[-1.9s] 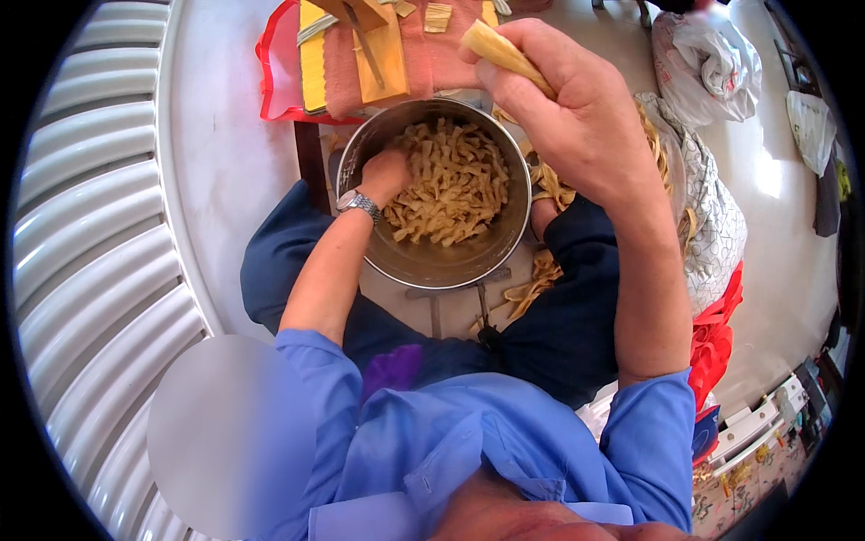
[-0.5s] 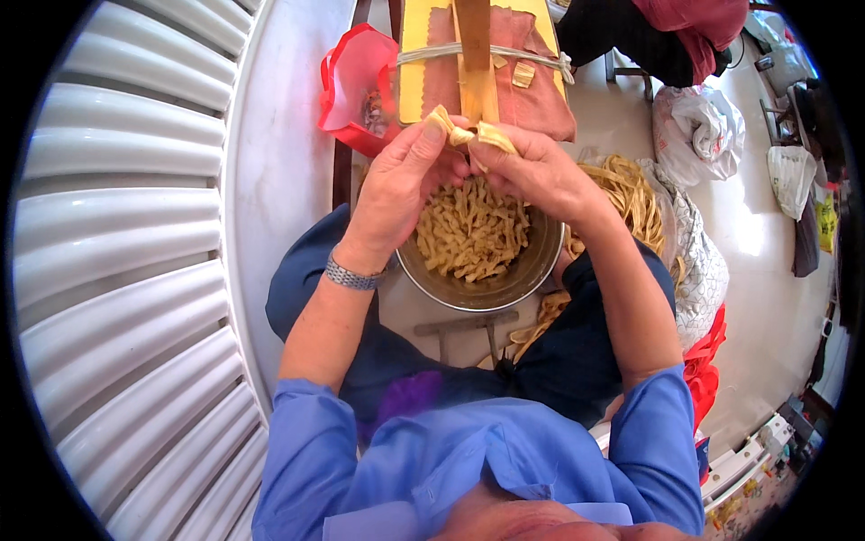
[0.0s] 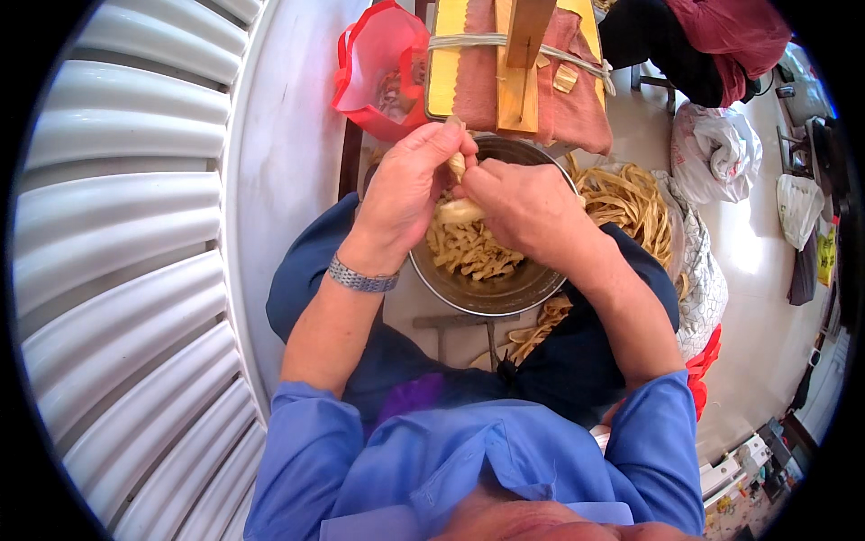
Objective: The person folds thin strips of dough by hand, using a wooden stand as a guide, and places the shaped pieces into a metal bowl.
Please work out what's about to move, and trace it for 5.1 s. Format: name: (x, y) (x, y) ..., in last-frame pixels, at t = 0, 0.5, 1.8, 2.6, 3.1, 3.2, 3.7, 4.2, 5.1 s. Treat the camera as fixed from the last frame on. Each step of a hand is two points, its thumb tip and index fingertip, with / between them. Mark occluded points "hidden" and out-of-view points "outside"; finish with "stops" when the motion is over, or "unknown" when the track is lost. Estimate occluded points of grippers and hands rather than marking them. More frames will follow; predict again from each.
long pale yellow dough strip: (461, 211) (534, 149) (534, 177) (538, 219) (571, 206) (583, 200) (528, 234) (561, 207) (536, 211)
small knotted dough piece: (457, 160) (493, 126) (501, 201) (520, 194) (529, 244) (532, 236) (519, 189) (520, 228) hidden
left hand: (448, 122)/(466, 148) (480, 144)/(488, 117) (499, 192)/(507, 173) (515, 218)/(519, 198) (523, 244)/(516, 223) (526, 238)/(517, 219) (509, 225)/(513, 213) (510, 248)/(503, 225) (506, 190)/(522, 170)
right hand: (479, 198)/(471, 176) (509, 147)/(492, 173) (512, 195)/(512, 180) (523, 217)/(532, 195) (533, 231)/(533, 217) (534, 225)/(538, 210) (523, 228)/(530, 201) (523, 230)/(525, 219) (529, 200)/(535, 192)

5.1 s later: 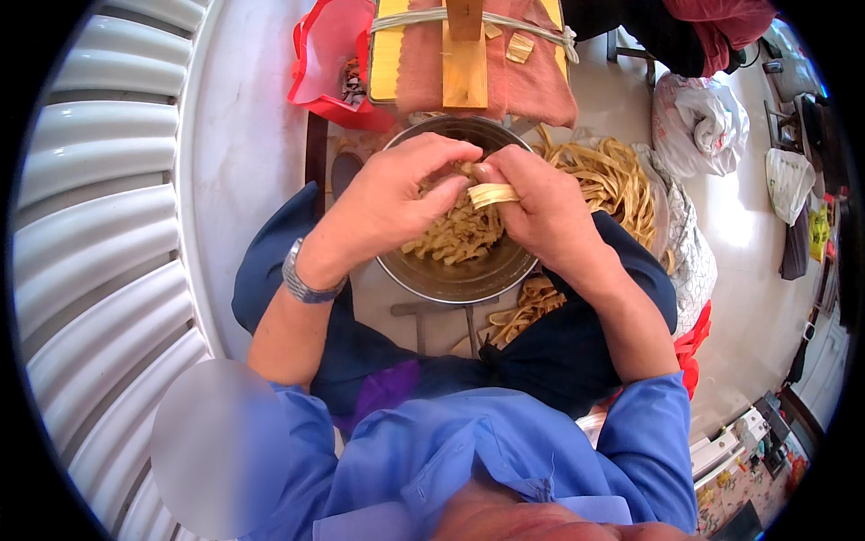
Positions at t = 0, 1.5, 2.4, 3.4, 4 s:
long pale yellow dough strip: (493, 195) (555, 181) (462, 201) (465, 178) (458, 202)
left hand: (456, 174)/(474, 151) (418, 160)/(436, 160) (472, 142)/(515, 175) (456, 200)/(453, 198) (438, 194)/(455, 170)
right hand: (485, 183)/(491, 174) (509, 163)/(515, 133) (471, 262)/(435, 243) (469, 167)/(480, 171) (466, 182)/(465, 202)

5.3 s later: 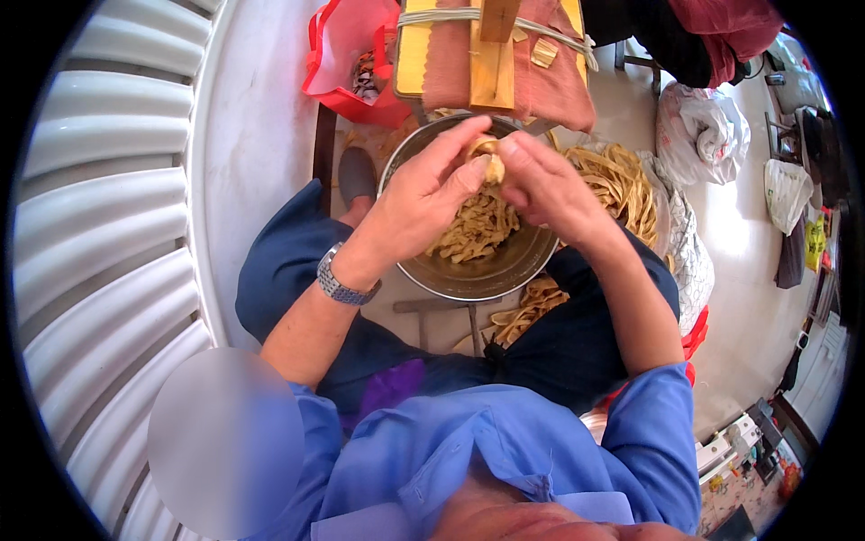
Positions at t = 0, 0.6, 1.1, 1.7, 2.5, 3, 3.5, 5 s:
long pale yellow dough strip: (491, 160) (491, 175) (475, 205) (455, 242) (519, 75) (445, 198) (484, 145) (465, 145)
left hand: (492, 169)/(483, 126) (462, 151)/(461, 158) (473, 215)/(469, 201) (429, 250)/(400, 257) (463, 79)/(459, 73) (472, 126)/(507, 137) (499, 205)/(510, 188) (462, 154)/(471, 160)
right hand: (500, 148)/(493, 169) (519, 141)/(499, 168) (483, 202)/(489, 192) (499, 255)/(503, 245) (548, 94)/(550, 83) (491, 182)/(466, 161) (468, 207)/(463, 181) (471, 156)/(474, 143)

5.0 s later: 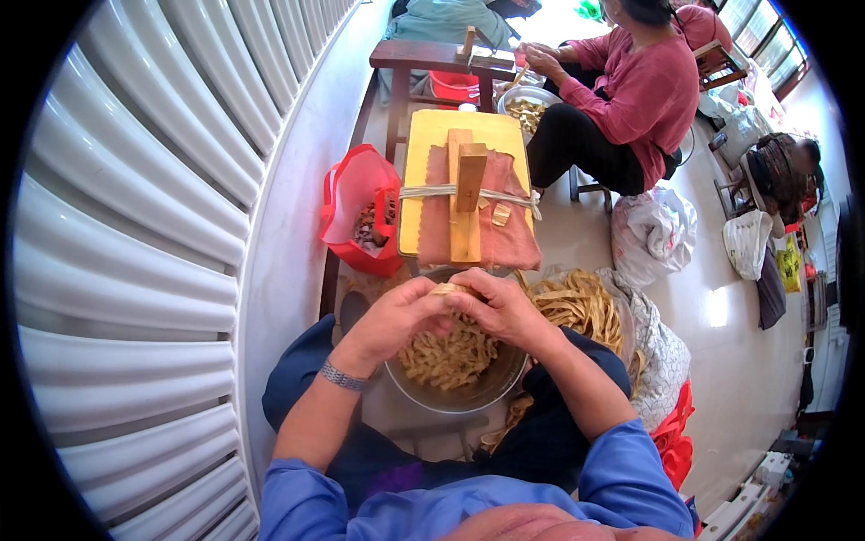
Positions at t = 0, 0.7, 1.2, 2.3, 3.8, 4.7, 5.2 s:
long pale yellow dough strip: (447, 289) (453, 301) (445, 291) (441, 370) (445, 297) (474, 306) (464, 364)
left hand: (446, 296)/(452, 300) (444, 295)/(446, 278) (410, 275)/(402, 279) (430, 373)/(418, 377) (446, 302)/(460, 298) (455, 331)/(470, 309) (456, 380)/(451, 370)
right hand: (452, 297)/(453, 288) (456, 286)/(450, 304) (465, 298)/(462, 298) (458, 375)/(471, 377) (452, 311)/(444, 304) (467, 307)/(466, 309) (473, 354)/(463, 352)

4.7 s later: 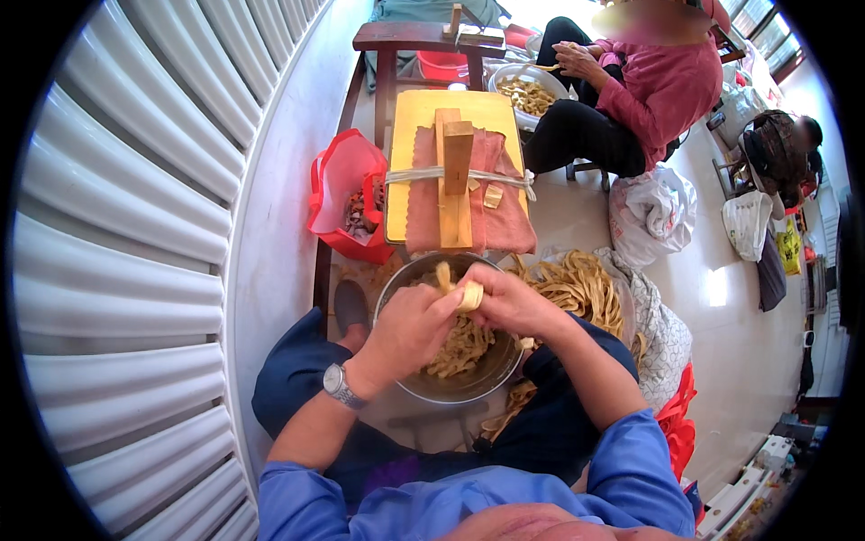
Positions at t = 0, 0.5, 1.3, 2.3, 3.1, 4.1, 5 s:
long pale yellow dough strip: (468, 295) (460, 355) (459, 332) (464, 361) (467, 204) (471, 240) (462, 207)
left hand: (448, 322)/(463, 299) (452, 371)/(447, 361) (442, 338)/(432, 342) (454, 360)/(431, 365) (441, 194)/(435, 199) (464, 265)/(458, 245) (432, 207)/(435, 199)
right hand: (460, 296)/(460, 298) (469, 345)/(458, 343) (471, 342)/(482, 336) (474, 366)/(488, 362) (487, 212)/(494, 198) (487, 243)/(483, 236) (493, 214)/(486, 202)

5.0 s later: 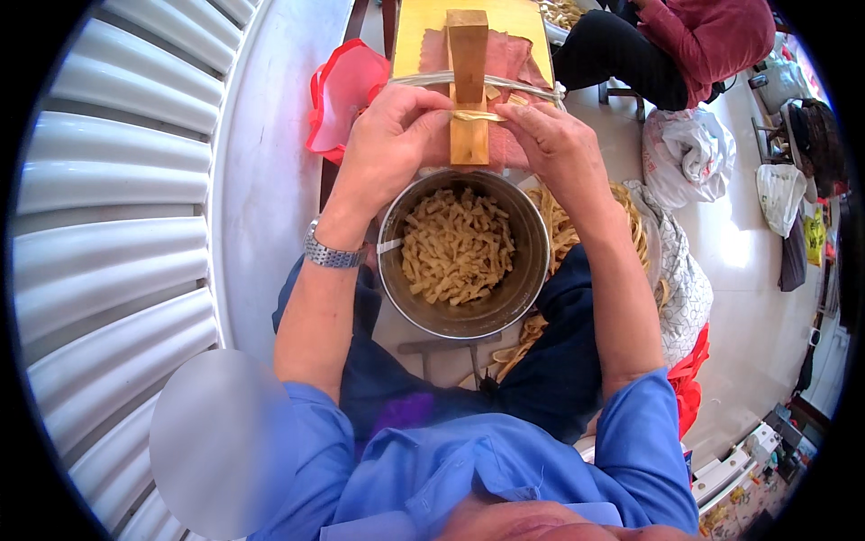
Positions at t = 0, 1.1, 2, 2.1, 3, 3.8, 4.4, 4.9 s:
long pale yellow dough strip: (476, 116) (458, 210) (434, 219) (432, 221) (459, 211) (450, 196) (444, 188) (457, 218)
left hand: (439, 115)/(442, 107) (465, 165)/(498, 184) (487, 238)/(497, 222) (486, 254)/(496, 239) (452, 202)/(452, 195) (448, 193)/(456, 171) (406, 179)/(409, 154) (466, 247)/(455, 238)
right hand: (514, 126)/(505, 112) (453, 275)/(427, 262) (447, 247)/(447, 226) (453, 233)/(456, 216) (465, 191)/(456, 218) (468, 175)/(445, 201) (469, 209)/(477, 204) (455, 243)/(467, 231)

